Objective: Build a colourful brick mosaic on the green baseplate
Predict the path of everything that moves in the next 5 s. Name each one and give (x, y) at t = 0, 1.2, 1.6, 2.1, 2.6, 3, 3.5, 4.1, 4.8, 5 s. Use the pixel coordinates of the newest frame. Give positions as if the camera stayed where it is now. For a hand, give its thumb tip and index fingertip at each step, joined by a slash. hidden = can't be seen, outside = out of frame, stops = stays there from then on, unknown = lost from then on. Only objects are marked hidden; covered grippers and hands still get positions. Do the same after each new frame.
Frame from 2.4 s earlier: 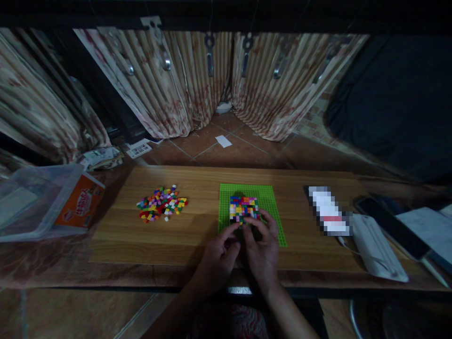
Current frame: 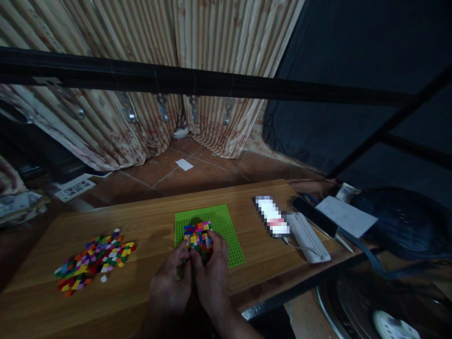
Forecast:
small red brick: hidden hidden hidden hidden hidden hidden hidden (167, 309) (189, 287) (193, 266)
small red brick: hidden hidden hidden hidden hidden hidden hidden (163, 311) (164, 291) (162, 280)
left hand: (188, 259)/(186, 241) (192, 247)/(185, 243) (194, 251)/(193, 243) (81, 293)/(87, 283) (81, 288)/(93, 275) (87, 283)/(96, 270) (100, 284)/(100, 275) (171, 313)/(168, 318) (168, 296)/(169, 288) (169, 282)/(169, 277)
right hand: (198, 252)/(208, 232) (211, 244)/(212, 227) (212, 245)/(210, 232) (206, 256)/(210, 239) (207, 256)/(213, 239) (208, 255)/(213, 239) (193, 273)/(197, 250) (163, 312)/(168, 311) (191, 286)/(187, 279) (197, 272)/(195, 265)

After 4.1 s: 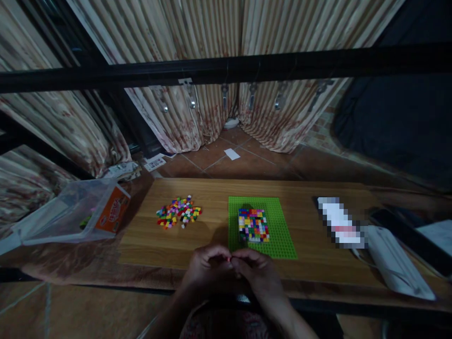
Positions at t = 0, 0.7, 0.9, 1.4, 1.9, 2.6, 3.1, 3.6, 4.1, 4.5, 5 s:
small red brick: (231, 259) (250, 250) (253, 236) (242, 220) (241, 219) hidden hidden hidden hidden hidden hidden
small red brick: (228, 259) (230, 246) (226, 238) (225, 233) (232, 225) (237, 223) (240, 222) (241, 220) (241, 217) hidden hidden
left hand: (234, 263)/(231, 265) (234, 250)/(232, 245) (232, 241)/(230, 238) (228, 236)/(227, 235) (235, 228)/(236, 226) (238, 226)/(240, 224) (242, 222)/(245, 221) (242, 223)/(243, 218) (244, 219)/(241, 218) (244, 220)/(242, 218) (185, 230)/(188, 225)
right hand: (231, 259)/(231, 261) (254, 250)/(248, 244) (258, 241)/(254, 236) (245, 219)/(242, 220) (243, 219)/(241, 219) (245, 218)/(245, 213) (255, 216)/(255, 210) (259, 220)/(258, 215) (259, 221)/(258, 214) (258, 223)/(258, 216) (269, 229)/(270, 220)

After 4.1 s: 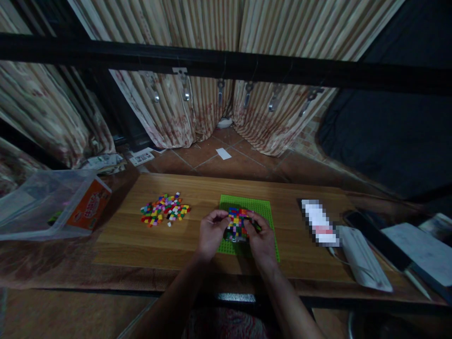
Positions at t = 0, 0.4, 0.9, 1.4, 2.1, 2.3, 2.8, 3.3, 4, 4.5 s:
left hand: (232, 219)/(230, 217) (232, 219)/(231, 217) (171, 228)/(175, 223) (169, 228)/(173, 227) (228, 225)/(233, 225) (230, 224)/(236, 228) (231, 223)/(234, 219) (230, 221)/(231, 218) (232, 220)/(231, 217) (227, 217)/(229, 217)
right hand: (247, 221)/(246, 214) (246, 223)/(247, 215) (256, 228)/(257, 220) (257, 229)/(256, 222) (258, 228)/(255, 220) (257, 228)/(255, 221) stops

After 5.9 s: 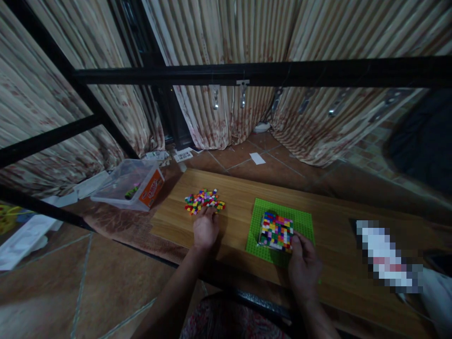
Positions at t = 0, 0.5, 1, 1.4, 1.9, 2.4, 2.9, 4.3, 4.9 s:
small white brick: hidden hidden hidden hidden hidden hidden hidden (260, 251) (267, 257)
small yellow brick: hidden hidden hidden hidden hidden hidden hidden (256, 246) (267, 253)
left hand: (214, 215)/(218, 213) (255, 227)/(259, 228) (263, 227)/(268, 226) (264, 223)/(266, 227) (267, 222)/(267, 225) (266, 223)/(266, 225) (202, 213)/(206, 206) (260, 257)/(252, 248) (269, 258)/(264, 256)
right hand: (296, 239)/(292, 235) (296, 238)/(291, 233) (297, 239)/(291, 233) (296, 238)/(291, 233) (296, 238)/(291, 232) (296, 239)/(291, 234) (295, 240)/(292, 235) (266, 248)/(259, 244) (271, 256)/(267, 263)

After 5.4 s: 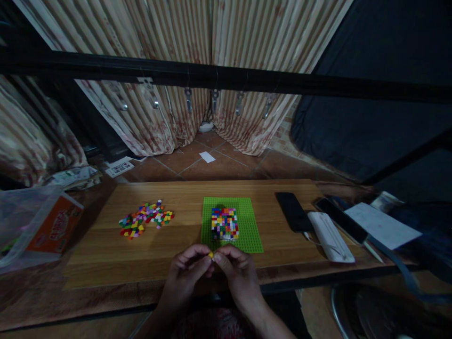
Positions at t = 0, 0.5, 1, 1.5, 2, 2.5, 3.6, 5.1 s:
small white brick: (213, 258) (214, 230) (214, 227) (214, 226) hidden hidden hidden hidden
small yellow brick: (210, 254) (203, 243) (204, 242) (206, 241) (208, 240) (211, 241) (218, 220) (219, 221)
left hand: (213, 257)/(211, 258) (206, 243)/(206, 235) (215, 245)/(215, 226) (215, 246)/(217, 226) (210, 244)/(208, 234) (212, 249)/(210, 235) (212, 246)/(217, 223) (217, 229)/(219, 222)
right hand: (215, 253)/(212, 264) (218, 230)/(216, 229) (218, 223)/(221, 219) (219, 222)/(224, 219) (224, 234)/(221, 231) (215, 238)/(211, 239) (218, 220)/(221, 218) (233, 226)/(233, 221)

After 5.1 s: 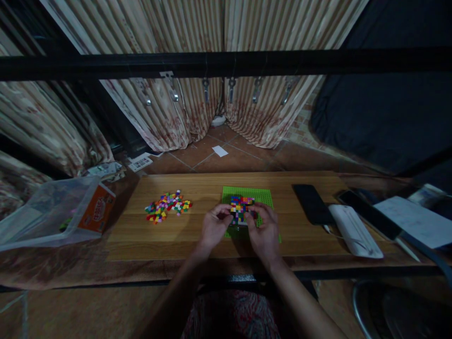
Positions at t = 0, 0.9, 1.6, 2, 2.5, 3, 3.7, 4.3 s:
left hand: (232, 217)/(234, 210) (232, 211)/(232, 211) (237, 209)/(233, 209) stops
right hand: (249, 214)/(248, 210) (237, 210)/(240, 203) (290, 221)/(291, 215) (280, 225)/(279, 218) (348, 233)/(368, 230) (352, 229)/(367, 229) (299, 200)/(322, 192) (298, 200)/(324, 191)

